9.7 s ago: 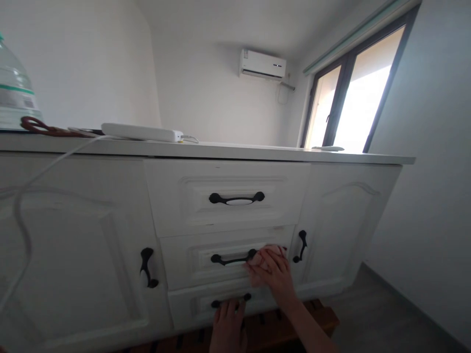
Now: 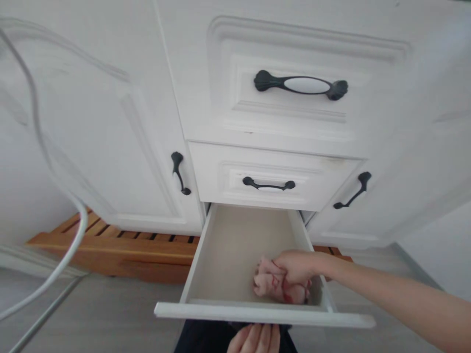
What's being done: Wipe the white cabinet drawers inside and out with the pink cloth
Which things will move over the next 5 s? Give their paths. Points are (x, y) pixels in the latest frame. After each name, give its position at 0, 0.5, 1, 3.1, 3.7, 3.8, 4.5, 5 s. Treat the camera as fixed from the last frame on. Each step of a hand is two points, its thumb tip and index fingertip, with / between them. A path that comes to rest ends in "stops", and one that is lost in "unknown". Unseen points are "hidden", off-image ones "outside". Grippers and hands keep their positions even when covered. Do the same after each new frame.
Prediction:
pink cloth: (278, 282) (198, 285) (212, 255) (290, 348) (345, 338) (314, 322) (293, 278) (202, 216)
white drawer with black handle: hidden (253, 305) (252, 295) (250, 292) (255, 283) (257, 269) (255, 222) (255, 224)
right hand: (286, 293)/(282, 288) (206, 300)/(206, 293) (226, 261)/(220, 253) outside (340, 333)/(331, 327) (321, 324)/(315, 321) (296, 287)/(292, 275) (201, 219)/(191, 208)

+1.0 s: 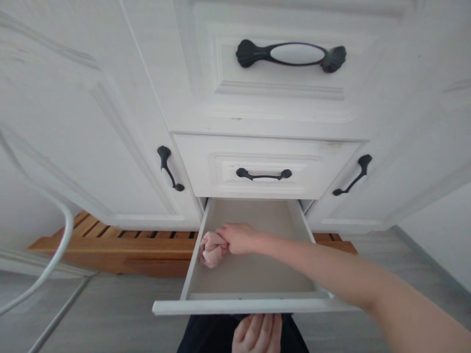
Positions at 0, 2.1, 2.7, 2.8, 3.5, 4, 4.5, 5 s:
pink cloth: (213, 249) (292, 338) (348, 321) (317, 307) (295, 267) (200, 212) (296, 214) (284, 210)
white drawer with black handle: (254, 286) (252, 283) (257, 274) (258, 260) (255, 214) stops
left hand: (276, 323)/(280, 317) (280, 336)/(278, 321) (275, 323)/(280, 307) (273, 300)/(277, 283) (263, 234)/(266, 218) (263, 261)/(269, 245) (247, 286)/(254, 271) (249, 286)/(255, 271)
right hand: (227, 255)/(221, 247) (301, 343)/outside (343, 317)/(335, 311) (325, 309)/(319, 306) (298, 276)/(294, 265) (199, 215)/(188, 205) (303, 217)/(286, 212) (286, 217)/(287, 202)

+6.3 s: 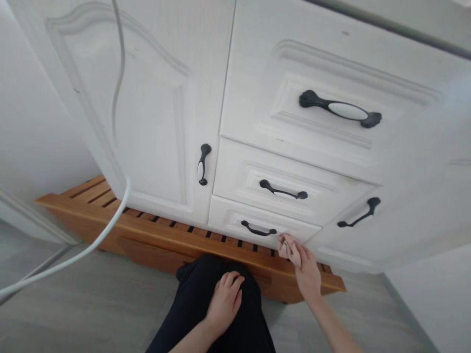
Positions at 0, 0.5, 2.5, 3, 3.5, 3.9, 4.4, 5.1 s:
pink cloth: (290, 249) (210, 222) (286, 253) (294, 281) (308, 325) (320, 335) (323, 337) outside
white drawer with black handle: (283, 186) (283, 186) (283, 186) (283, 186) (283, 187) (288, 200) (288, 217) (288, 217)
left hand: (237, 290)/(246, 279) (234, 290)/(244, 278) (237, 287)/(244, 278) (251, 272)/(264, 256) (290, 206)/(294, 193) (293, 222)/(300, 204) (308, 351)/(316, 335) outside/(315, 349)
right hand: (295, 255)/(290, 239) (212, 224)/(203, 214) (279, 254)/(280, 243) unknown

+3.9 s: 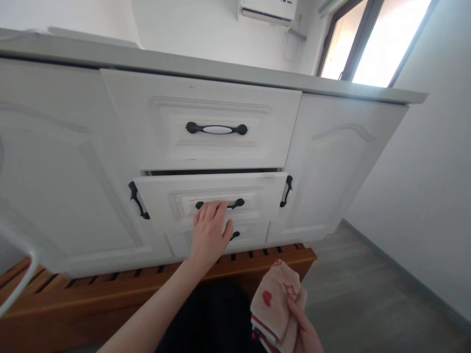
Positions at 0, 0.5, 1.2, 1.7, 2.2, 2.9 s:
pink cloth: (277, 304) (280, 304) (286, 318) (278, 324) (294, 329) (283, 305)
white drawer with black handle: (219, 204) (219, 218) stops
left hand: (228, 220)/(229, 204) (270, 324)/(274, 306) (282, 339)/(277, 319) (269, 314)/(266, 294) (269, 303)/(281, 307) (279, 319)/(276, 321)
right hand: (286, 297)/(269, 297) (289, 308)/(278, 296) (294, 311)/(283, 294) (293, 315)/(288, 304) (305, 309)/(300, 307) (291, 307)/(285, 298)

